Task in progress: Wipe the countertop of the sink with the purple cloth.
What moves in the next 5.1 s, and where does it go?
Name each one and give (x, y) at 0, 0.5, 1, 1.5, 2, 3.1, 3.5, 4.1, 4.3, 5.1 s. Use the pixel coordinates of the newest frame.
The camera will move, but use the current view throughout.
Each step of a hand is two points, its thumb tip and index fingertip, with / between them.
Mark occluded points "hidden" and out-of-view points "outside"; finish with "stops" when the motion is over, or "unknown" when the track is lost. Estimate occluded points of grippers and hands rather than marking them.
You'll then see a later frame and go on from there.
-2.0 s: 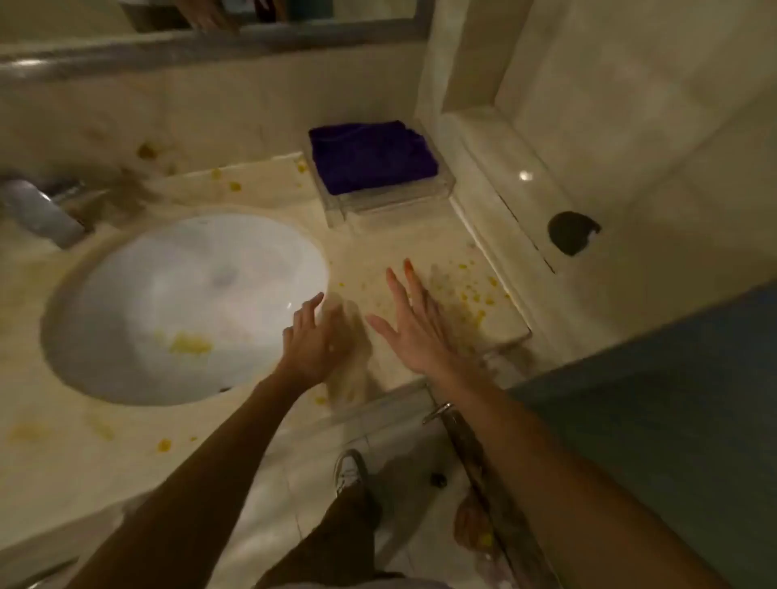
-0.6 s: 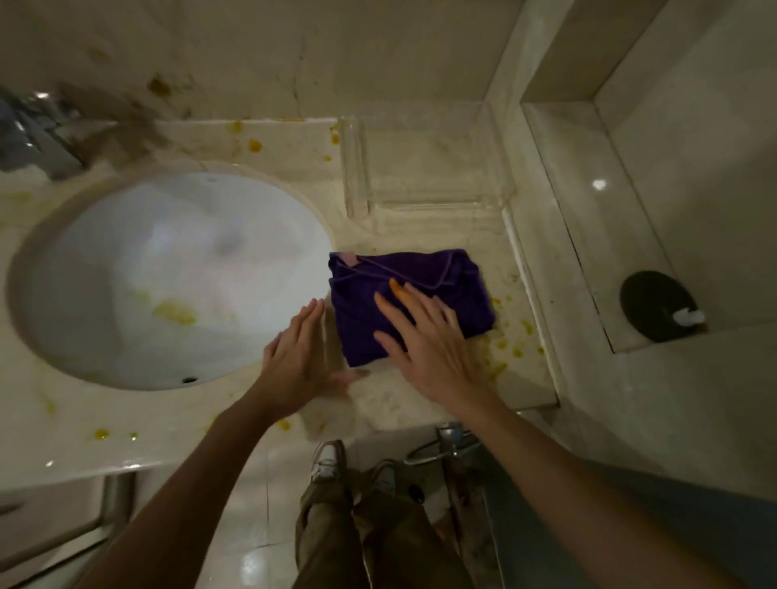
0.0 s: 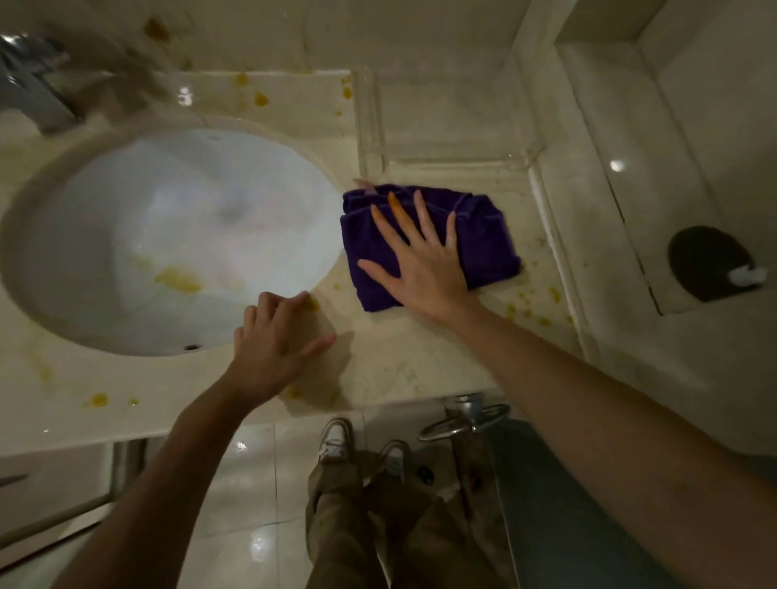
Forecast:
purple cloth: (427, 245) (513, 301) (531, 309) (435, 339) (289, 372) outside outside outside outside outside
left hand: (339, 337)/(307, 291) (349, 430)/(305, 298) (342, 427)/(306, 297) (318, 337)/(311, 296) (71, 389)/(78, 356) outside outside outside outside outside
right hand: (364, 263)/(378, 211) (446, 301)/(460, 250) (466, 316)/(485, 260) (372, 343)/(395, 290) (271, 377)/(288, 314) outside outside outside outside outside

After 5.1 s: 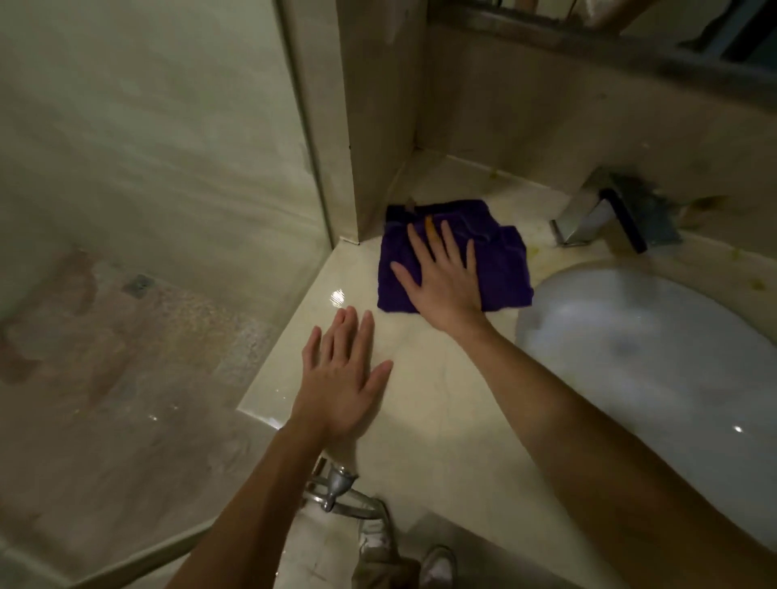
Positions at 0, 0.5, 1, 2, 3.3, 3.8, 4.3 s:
purple cloth: (453, 257) (486, 290) (498, 217) (459, 182) hidden (479, 143) (651, 159)
left hand: (387, 357)/(367, 308) (392, 363)/(375, 311) (389, 360)/(375, 309) (448, 301)/(419, 257) (447, 301)/(417, 258) (469, 295)/(447, 254) (514, 299)/(499, 259)
right hand: (398, 264)/(417, 230) (443, 295)/(455, 259) (441, 222)/(454, 192) (419, 186)/(417, 173) unknown

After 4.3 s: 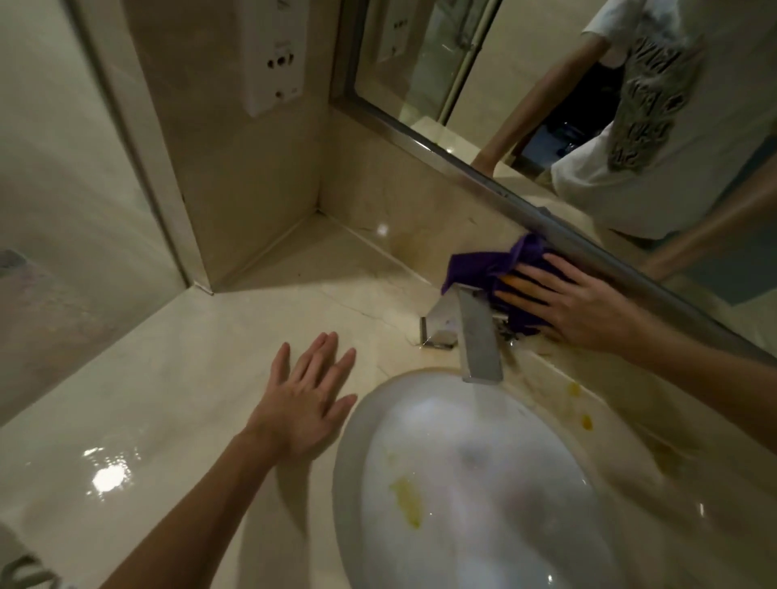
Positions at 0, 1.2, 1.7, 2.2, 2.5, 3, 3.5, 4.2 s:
purple cloth: (510, 282) (602, 413) (513, 361) (642, 449) (639, 457) (641, 453) (503, 362) (507, 361)
left hand: (353, 389)/(352, 342) (358, 394)/(359, 346) (356, 390)/(355, 346) (356, 393)/(358, 349) (347, 395)/(344, 357) (360, 393)/(357, 348) stops
right hand: (537, 314)/(509, 284) (577, 427)/(577, 399) (470, 358)/(471, 336) (610, 448)/(623, 428) (606, 446)/(620, 432) (602, 449)/(619, 429) (449, 369)/(465, 350) (459, 380)/(470, 345)

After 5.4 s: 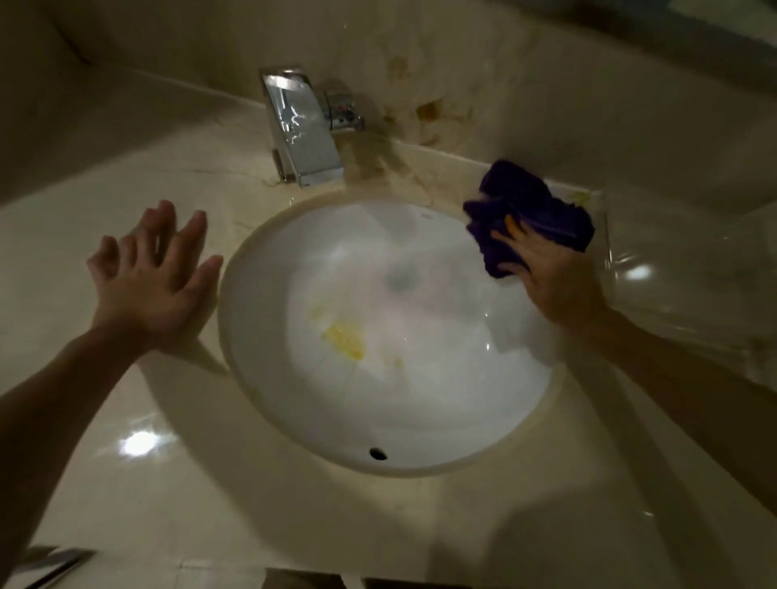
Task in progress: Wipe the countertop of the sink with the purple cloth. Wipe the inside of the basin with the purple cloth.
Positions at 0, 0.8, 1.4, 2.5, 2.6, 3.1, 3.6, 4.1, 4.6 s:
purple cloth: (527, 219) (485, 359) (284, 356) (332, 290) (350, 276) (459, 373) (314, 285) (481, 350) (460, 337)
right hand: (505, 252)/(503, 230) (470, 396)/(462, 359) (261, 391)/(242, 346) (314, 334)/(318, 314) (344, 315)/(334, 285) (441, 408)/(424, 351) (303, 333)/(298, 306) (474, 383)/(456, 367) unknown

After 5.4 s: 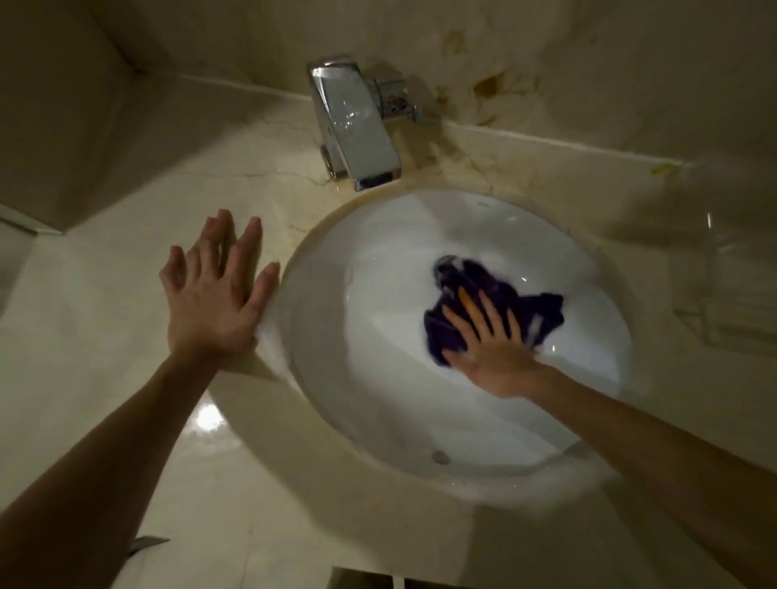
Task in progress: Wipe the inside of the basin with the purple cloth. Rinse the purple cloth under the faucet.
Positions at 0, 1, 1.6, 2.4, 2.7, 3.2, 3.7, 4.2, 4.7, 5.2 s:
purple cloth: (488, 313) (534, 450) (309, 325) (417, 266) (417, 270) (426, 271) (426, 271) (415, 287) (366, 235) (369, 265)
left hand: (267, 267)/(252, 220) (268, 267)/(251, 221) (248, 262)/(250, 219) (266, 263)/(254, 216) (268, 266)/(254, 218) (341, 327)/(348, 304) (361, 317)/(360, 298) (409, 292)/(390, 274) (343, 220)/(344, 234) (405, 248)/(382, 230)
right hand: (446, 354)/(452, 316) (516, 494)/(489, 429) (248, 309)/(299, 301) (387, 293)/(378, 262) (382, 283)/(380, 252) (401, 101)/(410, 93) (445, 217)/(453, 209) (406, 282)/(434, 257) (385, 212)/(378, 204) (370, 197)/(375, 203)

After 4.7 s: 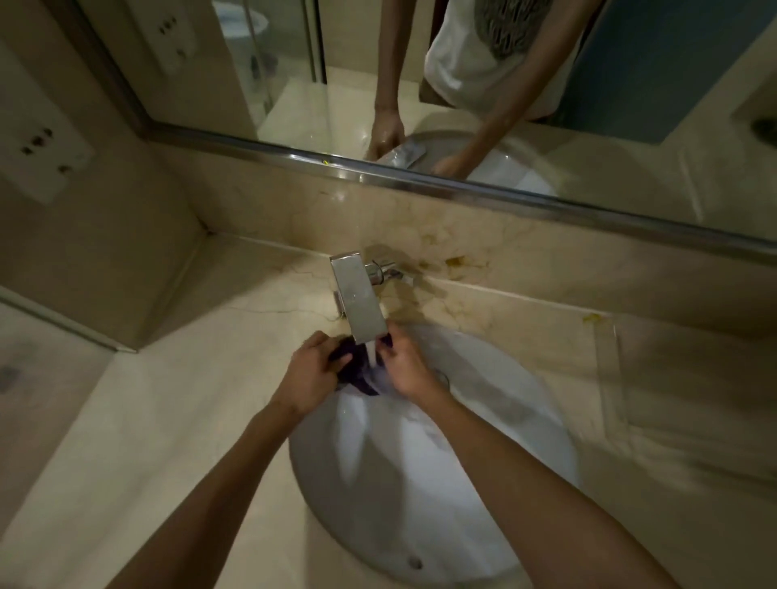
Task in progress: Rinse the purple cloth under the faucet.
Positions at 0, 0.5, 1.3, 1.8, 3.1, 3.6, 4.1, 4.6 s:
purple cloth: (362, 366) (361, 392) (363, 392) (373, 395) (370, 382) (390, 389) (380, 373) (389, 391)
left hand: (345, 354)/(345, 363) (389, 380)/(375, 360) (363, 393)/(369, 373) (375, 399)/(350, 365) (338, 353)/(343, 348) (395, 411)/(371, 374) (375, 389)/(355, 359) (368, 366)/(385, 343)
right hand: (377, 344)/(373, 336) (366, 340)/(370, 339) (389, 335)/(389, 352) (398, 323)/(396, 350) (392, 344)/(388, 338) (376, 355)/(385, 353) (405, 326)/(380, 344) (387, 387)/(360, 402)

